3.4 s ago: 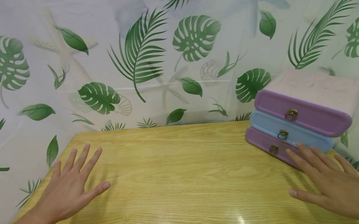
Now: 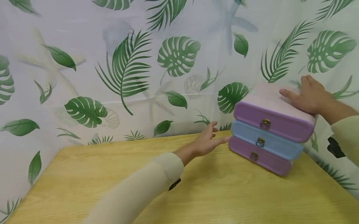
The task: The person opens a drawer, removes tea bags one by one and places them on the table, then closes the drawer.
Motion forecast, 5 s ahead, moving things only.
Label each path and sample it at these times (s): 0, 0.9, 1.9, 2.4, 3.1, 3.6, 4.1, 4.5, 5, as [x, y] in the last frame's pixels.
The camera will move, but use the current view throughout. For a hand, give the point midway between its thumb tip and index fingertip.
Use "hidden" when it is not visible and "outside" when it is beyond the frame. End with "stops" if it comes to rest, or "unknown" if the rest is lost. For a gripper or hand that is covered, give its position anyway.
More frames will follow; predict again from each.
pink three-drawer storage box: [274, 126] [273, 126] [260, 126] [247, 126] [238, 127] [231, 127] [228, 128] [225, 130] [212, 133]
purple drawer with ring pull: [270, 123] [270, 123] [256, 124] [243, 125] [234, 126] [227, 127] [225, 129] [222, 131] [209, 134]
left hand: [224, 126] [241, 120] [228, 121] [218, 122] [209, 125] [205, 126] [204, 127] [201, 129] [188, 133]
right hand: [290, 85] [279, 90] [265, 91] [253, 91] [241, 92] [236, 93] [236, 94] [233, 95] [218, 97]

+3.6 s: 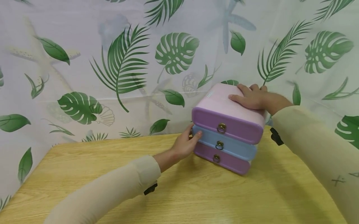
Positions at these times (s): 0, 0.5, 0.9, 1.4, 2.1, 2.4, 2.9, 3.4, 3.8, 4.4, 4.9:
pink three-drawer storage box: [229, 126] [226, 128] [223, 130] [210, 132] [191, 132] [190, 132] [186, 133] [186, 134] stops
purple drawer with ring pull: [225, 126] [223, 128] [220, 131] [208, 133] [189, 135] [188, 135] [185, 136] [185, 138] stops
left hand: [202, 125] [202, 126] [199, 128] [186, 132] [171, 132] [173, 132] [170, 136] [168, 139] [166, 142] [161, 147] [154, 148]
right hand: [235, 92] [234, 93] [231, 94] [217, 96] [199, 95] unknown

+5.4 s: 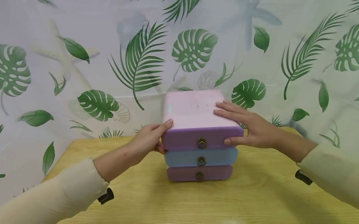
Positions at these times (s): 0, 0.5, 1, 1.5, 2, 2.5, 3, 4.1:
pink three-drawer storage box: [201, 135] [196, 129] stops
purple drawer with ring pull: [202, 139] [197, 132] [195, 126] stops
left hand: [178, 126] [176, 122] [175, 118] stops
right hand: [223, 127] [218, 120] [215, 116] [216, 116] [208, 125] [199, 144] [201, 141] [204, 137]

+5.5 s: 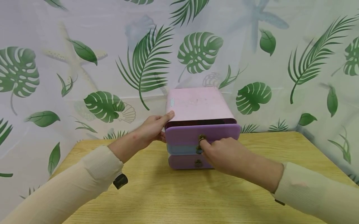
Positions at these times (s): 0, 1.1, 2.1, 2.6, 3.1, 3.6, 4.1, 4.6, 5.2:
purple drawer with ring pull: [203, 133] [204, 136] [204, 139] [205, 138] [204, 139] [205, 140] [205, 142] [206, 143] [205, 145]
right hand: [209, 148] [209, 153] [209, 156] [209, 156] [210, 156] [210, 159] [210, 161] [211, 163] [211, 165]

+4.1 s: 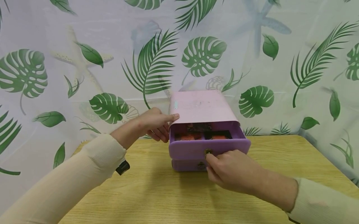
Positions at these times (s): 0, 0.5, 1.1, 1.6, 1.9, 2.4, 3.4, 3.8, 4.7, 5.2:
purple drawer with ring pull: [209, 144] [209, 145] [209, 147] [210, 148] [210, 151] [210, 152] [211, 156] [211, 157] [212, 161] [212, 163]
right hand: [214, 163] [214, 165] [215, 167] [215, 170] [215, 174] [216, 178] [217, 184] [217, 187] [217, 195] [219, 201]

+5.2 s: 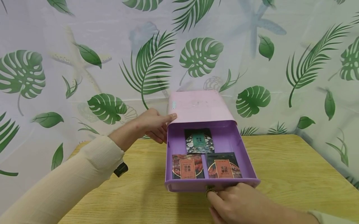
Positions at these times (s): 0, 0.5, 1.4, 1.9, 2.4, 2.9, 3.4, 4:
black tea bag with orange label: [223, 166] [223, 166] [223, 166] [223, 166] [221, 166] [222, 165] [222, 161] [229, 152]
right hand: [216, 200] [214, 201] [217, 151] [219, 157] [221, 163] [224, 162] [219, 152] [230, 138]

